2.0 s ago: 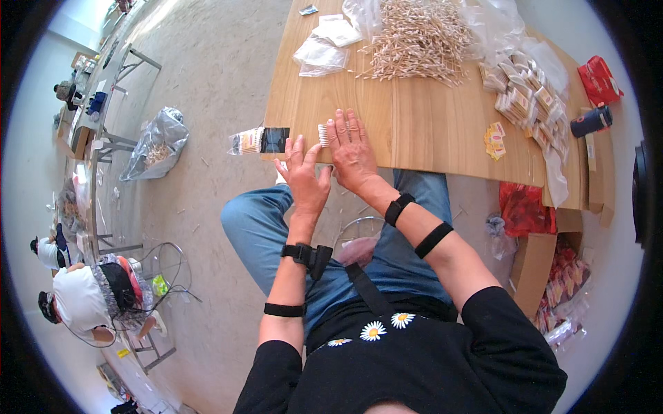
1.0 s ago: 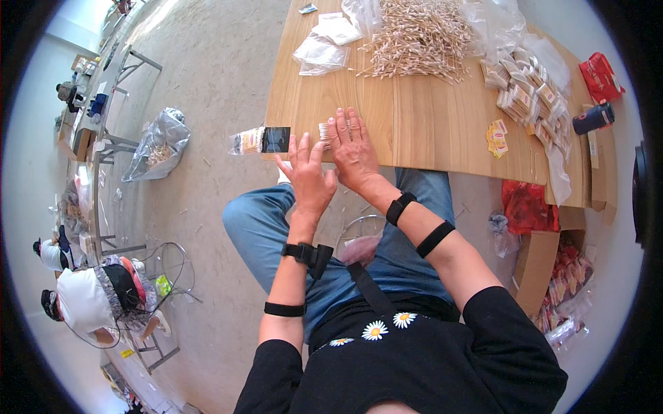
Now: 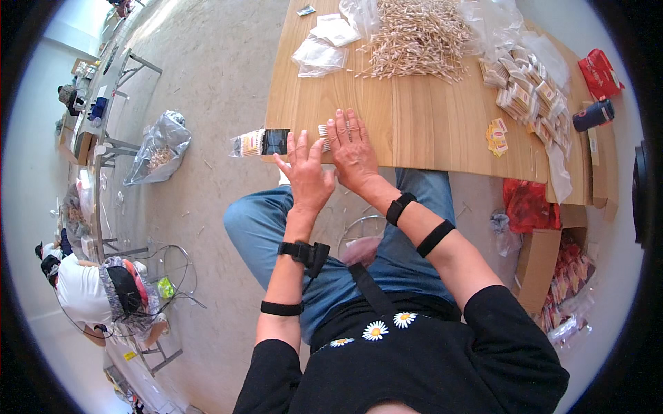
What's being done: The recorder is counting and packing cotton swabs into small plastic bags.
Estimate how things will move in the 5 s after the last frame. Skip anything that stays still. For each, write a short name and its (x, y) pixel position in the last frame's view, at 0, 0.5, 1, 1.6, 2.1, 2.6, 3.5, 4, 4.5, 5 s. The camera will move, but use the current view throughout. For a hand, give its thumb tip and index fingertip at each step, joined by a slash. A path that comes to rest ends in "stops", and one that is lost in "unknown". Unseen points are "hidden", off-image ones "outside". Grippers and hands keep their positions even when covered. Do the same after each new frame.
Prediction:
row of wooden cotton swabs: (330, 137) (331, 138) (330, 138) (330, 139) (329, 141) (328, 140) (339, 137) (334, 141) (339, 140) (343, 142)
left hand: (324, 172)/(321, 141) (321, 168)/(319, 139) (321, 164)/(319, 134) (322, 164)/(319, 130) (329, 175)/(313, 134) (329, 173)/(314, 127) (330, 171)/(321, 128) (333, 167)/(325, 129) (329, 177)/(304, 140) (252, 140)/(264, 144)

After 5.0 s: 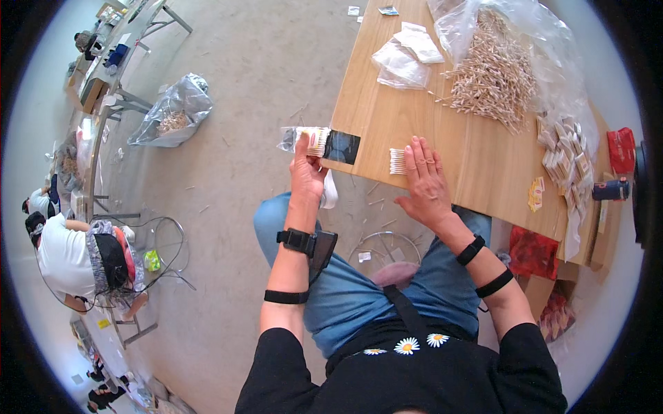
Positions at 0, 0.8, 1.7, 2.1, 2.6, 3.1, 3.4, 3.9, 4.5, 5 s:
row of wooden cotton swabs: (402, 161) hidden (339, 143) (343, 144) (332, 142) hidden hidden hidden hidden hidden
left hand: (303, 133)/(312, 140) (306, 129)/(318, 133) (304, 128)/(308, 129) (306, 128)/(307, 128) (305, 128)/(308, 130) (282, 122)/(291, 128) (290, 123)/(296, 129) (290, 123)/(294, 127) (290, 124)/(293, 127) (279, 127)/(293, 130)

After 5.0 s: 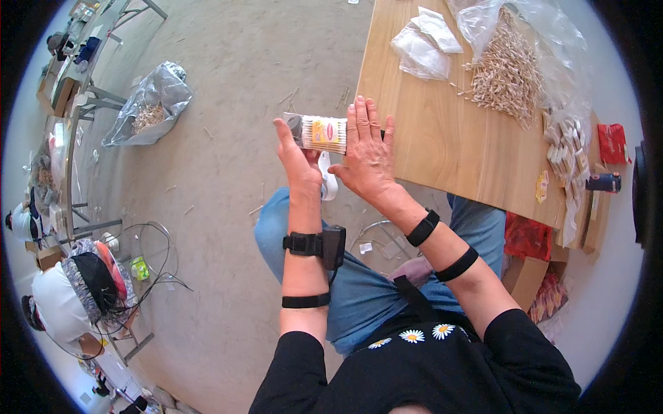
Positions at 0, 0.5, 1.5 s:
left hand: (283, 119)/(296, 121) (318, 117)/(314, 120) (324, 118)/(317, 117)
right hand: (332, 170)/(354, 107) (337, 162)/(355, 107) (339, 158)/(353, 116)

